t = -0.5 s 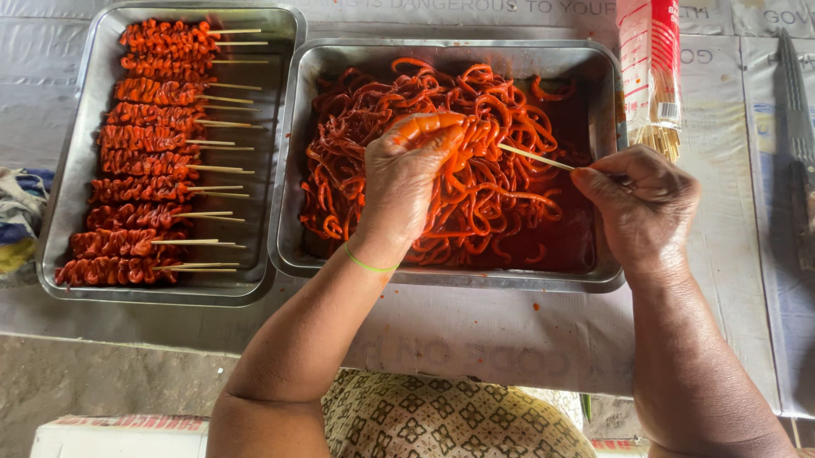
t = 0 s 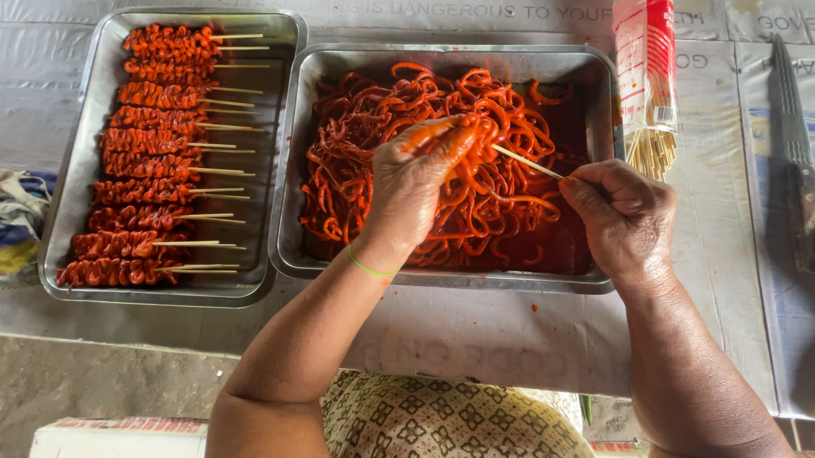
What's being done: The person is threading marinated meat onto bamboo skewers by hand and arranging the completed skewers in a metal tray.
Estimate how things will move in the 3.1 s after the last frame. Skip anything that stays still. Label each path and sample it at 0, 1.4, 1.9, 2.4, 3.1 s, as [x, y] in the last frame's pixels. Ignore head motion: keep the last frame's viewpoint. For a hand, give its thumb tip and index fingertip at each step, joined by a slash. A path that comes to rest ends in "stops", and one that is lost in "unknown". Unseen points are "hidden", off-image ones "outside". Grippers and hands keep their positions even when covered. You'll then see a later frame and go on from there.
bamboo skewer: [525, 162] [552, 162] [535, 162] [566, 154] [555, 160]
red marinated intestine strand: [472, 140] [502, 158] [494, 149] [506, 143] [499, 149]
left hand: [464, 138]/[473, 120] [457, 144]/[462, 129] [472, 151]/[476, 131] [460, 138]/[471, 131] [453, 138]/[453, 123]
right hand: [567, 182]/[573, 181] [597, 176]/[607, 174] [572, 180]/[583, 178] [596, 175]/[612, 169] [589, 180]/[608, 182]

